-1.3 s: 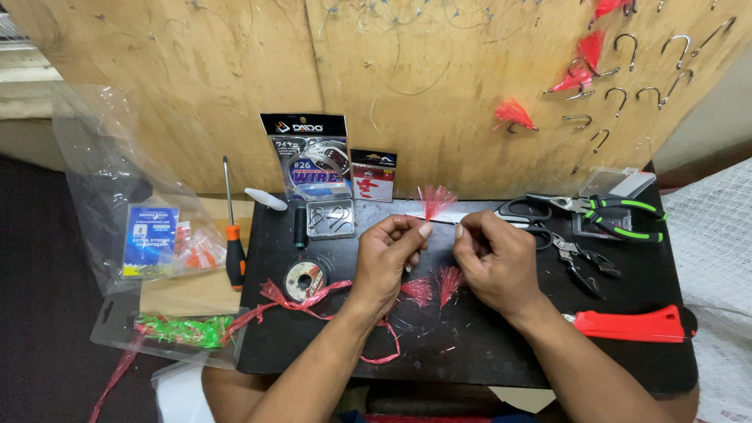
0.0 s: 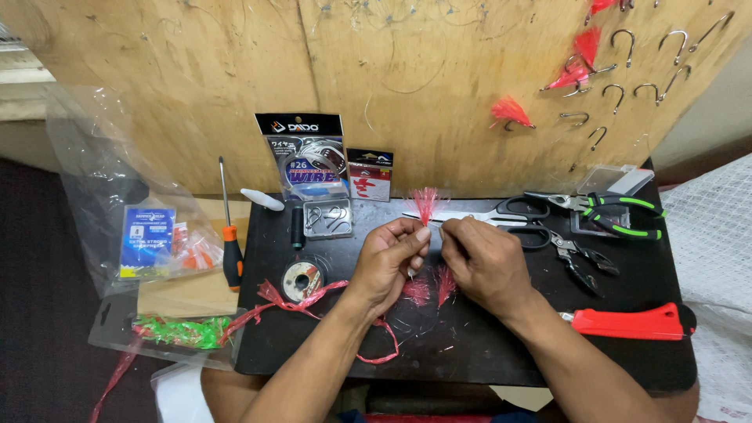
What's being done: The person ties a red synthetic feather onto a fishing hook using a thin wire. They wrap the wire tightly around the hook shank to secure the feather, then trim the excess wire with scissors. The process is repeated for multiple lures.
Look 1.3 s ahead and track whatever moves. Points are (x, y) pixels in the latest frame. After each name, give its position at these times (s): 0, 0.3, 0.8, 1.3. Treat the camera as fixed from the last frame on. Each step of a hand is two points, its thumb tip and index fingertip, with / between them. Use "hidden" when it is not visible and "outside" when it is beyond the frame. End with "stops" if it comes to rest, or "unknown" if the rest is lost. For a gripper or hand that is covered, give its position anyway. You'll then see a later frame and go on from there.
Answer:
red feather lure on hook: (425, 207) (421, 208) (443, 220) (429, 207)
thin dark tying wire: (436, 221) (430, 228) (458, 223) (437, 229)
left hand: (428, 229)/(426, 232) (426, 229)/(425, 232) (441, 243)/(438, 243) (430, 232)/(423, 231)
right hand: (442, 234)/(440, 233) (435, 238)/(434, 235) (472, 213)/(474, 212) (440, 238)/(439, 238)

